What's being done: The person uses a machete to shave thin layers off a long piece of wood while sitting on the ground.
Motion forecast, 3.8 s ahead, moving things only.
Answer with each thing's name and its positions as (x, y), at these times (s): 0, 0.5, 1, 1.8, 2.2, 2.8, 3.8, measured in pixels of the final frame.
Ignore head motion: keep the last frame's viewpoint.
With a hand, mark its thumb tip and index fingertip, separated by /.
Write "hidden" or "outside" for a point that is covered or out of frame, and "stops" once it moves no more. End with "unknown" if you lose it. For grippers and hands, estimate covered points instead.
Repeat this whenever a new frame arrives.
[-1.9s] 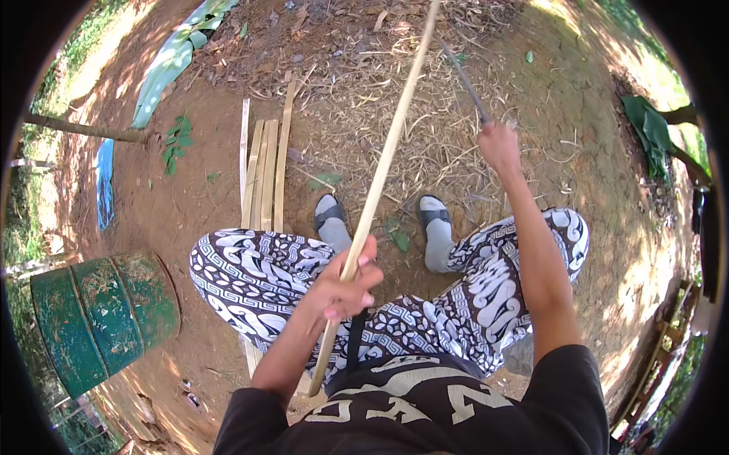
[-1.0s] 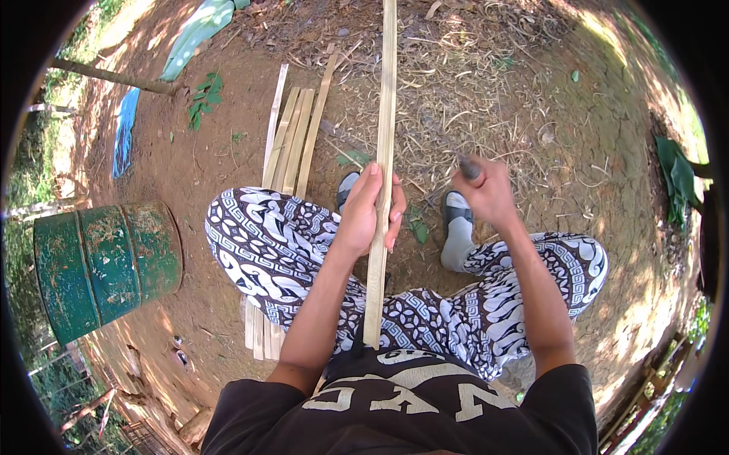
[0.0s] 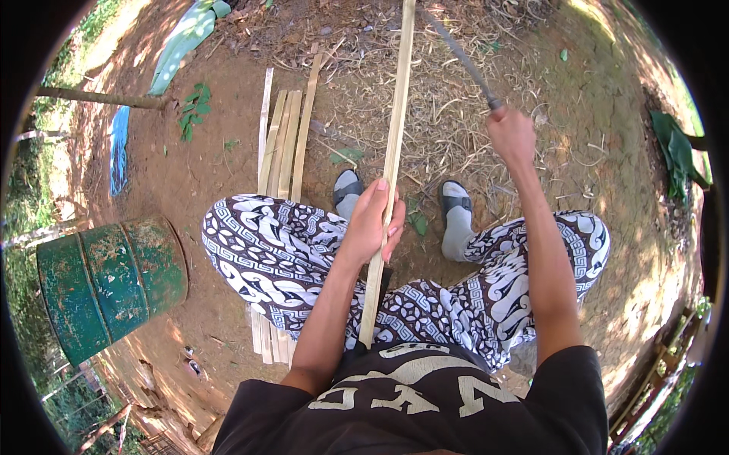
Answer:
long pale bamboo strip: (394, 154) (378, 156) (378, 154) (378, 165) (383, 162) (393, 151) (444, 131)
machete with orange handle: (473, 71) (343, 198) (343, 226) (337, 212) (349, 215) (387, 107) (481, 75)
left hand: (381, 179)/(399, 199) (369, 166)/(389, 188) (368, 165)/(384, 185) (370, 166)/(383, 182) (373, 174)/(387, 193) (378, 166)/(398, 186) (404, 191)/(431, 218)
right hand: (497, 116)/(502, 121) (424, 200)/(422, 193) (417, 215)/(419, 204) (423, 207)/(425, 198) (423, 202)/(425, 194) (405, 172)/(428, 190) (458, 125)/(460, 144)

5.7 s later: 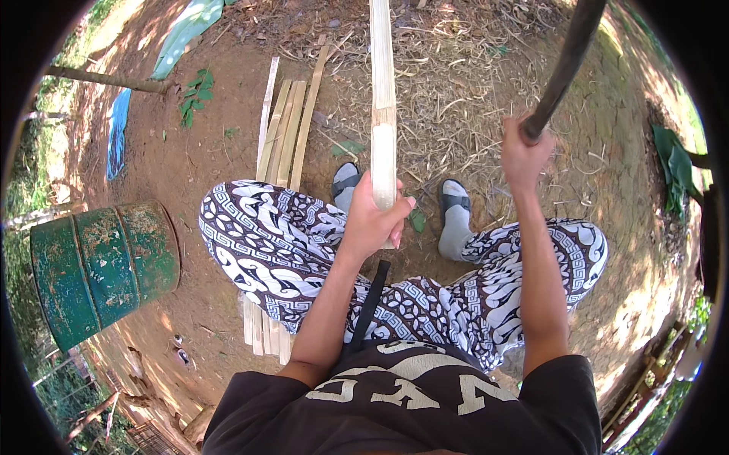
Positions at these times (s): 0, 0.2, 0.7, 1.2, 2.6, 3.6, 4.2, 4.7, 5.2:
long pale bamboo strip: (384, 91) (385, 93) (389, 92) (389, 90) (419, 85) (434, 87) (423, 85) (417, 89) (425, 92)
machete with orange handle: (564, 71) (373, 141) (347, 196) (374, 147) (375, 142) (379, 163) (366, 154) (353, 189) (540, 65)
left hand: (409, 202)/(396, 185) (409, 202)/(395, 184) (409, 205)/(387, 174) (410, 211)/(389, 172) (422, 209)/(404, 219) (413, 191)/(408, 208) (410, 194)/(407, 210) (404, 193)/(402, 203) (401, 205)/(398, 223)
right hand: (506, 118)/(510, 131) (433, 175)/(444, 172) (413, 204)/(419, 193) (438, 153)/(448, 146) (420, 177)/(439, 180) (444, 163)/(451, 156) (440, 172)/(442, 170) (421, 188)/(425, 180) (524, 108)/(526, 120)

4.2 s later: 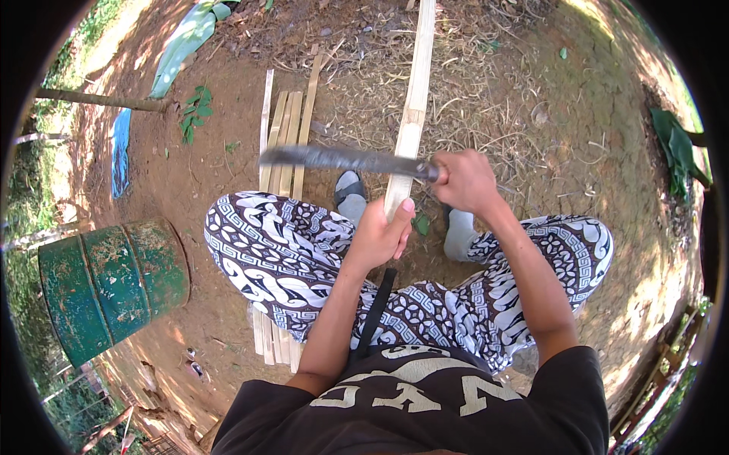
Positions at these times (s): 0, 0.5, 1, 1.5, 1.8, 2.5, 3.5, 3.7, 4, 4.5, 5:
long pale bamboo strip: (418, 89) (413, 93) (421, 96) (422, 96) (427, 89) (341, 155) (369, 228) (372, 224) (366, 232) (357, 237) (364, 225)
machete with orange handle: (367, 162) (356, 197) (535, 61) (437, 82) (451, 77) (409, 98) (401, 115) (379, 145) (379, 160) (508, 92) (371, 153)
left hand: (412, 200)/(410, 215) (406, 199)/(405, 208) (404, 210)/(402, 228) (413, 199)/(420, 221) (394, 190)/(432, 216) (373, 177)/(368, 152) (398, 197)/(404, 193) (400, 192)/(407, 194) (392, 198)/(397, 205) (375, 204)/(388, 216) (381, 183)/(398, 199)
right hand: (441, 175)/(443, 174) (424, 192)/(428, 184) (522, 105)/(525, 117) (426, 150)/(430, 149) (431, 153)/(435, 143) (430, 184)/(419, 182) (450, 164)/(458, 168) (451, 175)/(454, 170) (447, 172)/(450, 162) (517, 128)/(519, 131) (441, 175)/(444, 171)

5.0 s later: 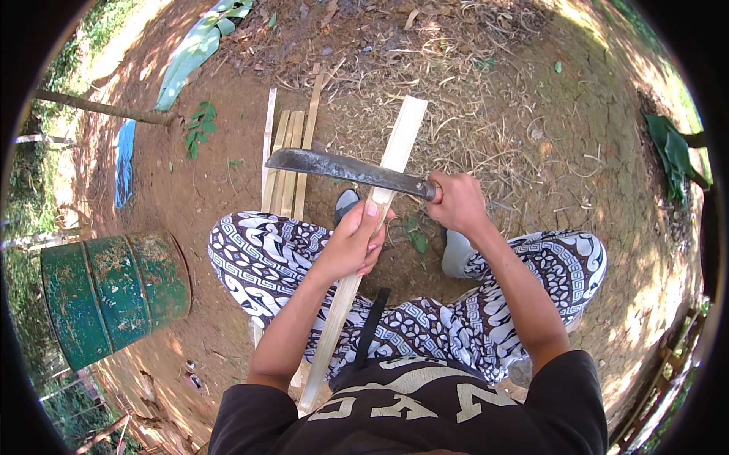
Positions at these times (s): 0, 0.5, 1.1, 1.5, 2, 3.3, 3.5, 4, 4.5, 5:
long pale bamboo strip: (360, 245) (366, 252) (357, 259) (361, 246) (348, 252) (363, 245) (362, 247) (352, 236) (357, 237) (362, 241)
machete with orange handle: (367, 174) (397, 174) (432, 144) (392, 156) (538, 112) (350, 197) (356, 196) (502, 94) (345, 188) (364, 185)
left hand: (376, 204)/(392, 218) (380, 213)/(393, 229) (369, 219)/(384, 236) (370, 208)/(386, 222) (365, 221)/(379, 237) (387, 211)/(391, 225) (386, 210)/(391, 222) (364, 192)/(382, 206) (375, 201)/(383, 228) (382, 203)/(390, 213)
right hand: (435, 194)/(437, 190) (450, 183)/(457, 173) (480, 161)/(484, 159) (452, 185)/(455, 180) (525, 144)/(526, 147) (421, 210)/(424, 202) (423, 206)/(429, 195) (492, 147)/(493, 156) (418, 205)/(422, 200) (425, 196)/(431, 186)

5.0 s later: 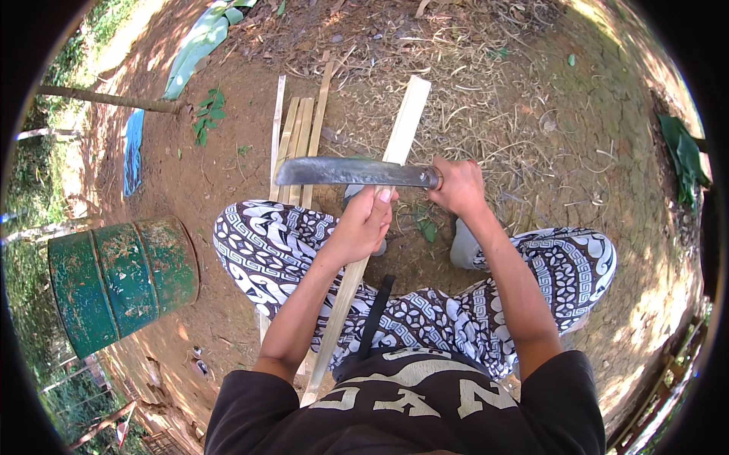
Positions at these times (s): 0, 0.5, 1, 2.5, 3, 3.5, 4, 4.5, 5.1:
long pale bamboo strip: (368, 230) (353, 232) (367, 227) (354, 253) (363, 239) (357, 235) (362, 228) (367, 232) (369, 231)
machete with orange handle: (371, 173) (557, 99) (349, 182) (435, 137) (365, 187) (466, 98) (366, 157) (480, 113) (469, 104)
left hand: (388, 191)/(397, 201) (365, 193)/(380, 203) (388, 193)/(381, 221) (385, 208)/(394, 220) (385, 204)/(394, 213) (376, 190)/(389, 200) (381, 193)/(393, 202) stops
right hand: (433, 185)/(439, 175) (535, 137)/(536, 143) (420, 195)/(421, 189) (478, 160)/(482, 155) (440, 179)/(441, 173) (468, 151)/(472, 160) (426, 187)/(436, 189) (449, 158)/(462, 161) (438, 163)/(449, 165)

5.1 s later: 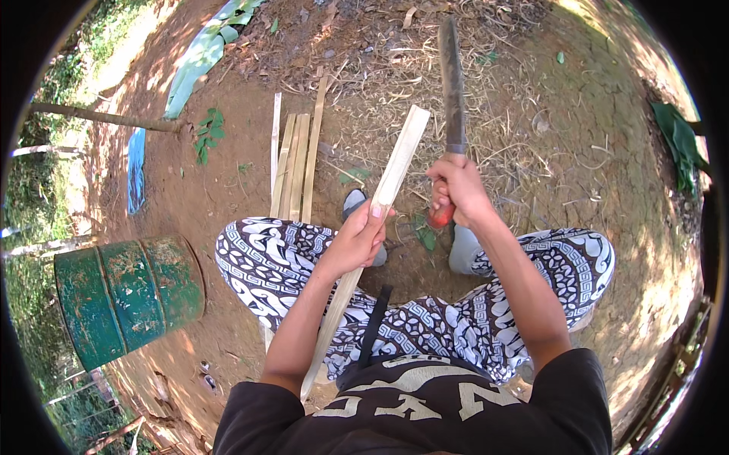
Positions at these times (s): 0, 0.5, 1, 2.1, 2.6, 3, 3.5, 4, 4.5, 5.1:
machete with orange handle: (454, 111) (426, 114) (337, 204) (341, 200) (478, 107) (349, 194) (428, 116) (355, 178) (458, 103) (355, 185)
left hand: (378, 206)/(390, 216) (368, 198)/(385, 210) (359, 211)/(380, 217) (369, 201)/(388, 214) (370, 209)/(376, 225) (380, 206)/(382, 214) (380, 219)/(369, 215) (373, 200)/(395, 218) (371, 219)/(391, 242) (365, 199)/(391, 218)
right hand: (428, 172)/(439, 173) (434, 179)/(441, 181) (410, 208)/(416, 199) (414, 203)/(417, 193) (504, 141)/(508, 143) (421, 198)/(425, 194) (466, 150)/(471, 149) (425, 193)/(429, 191) (483, 138)/(487, 144) (427, 189)/(429, 186)

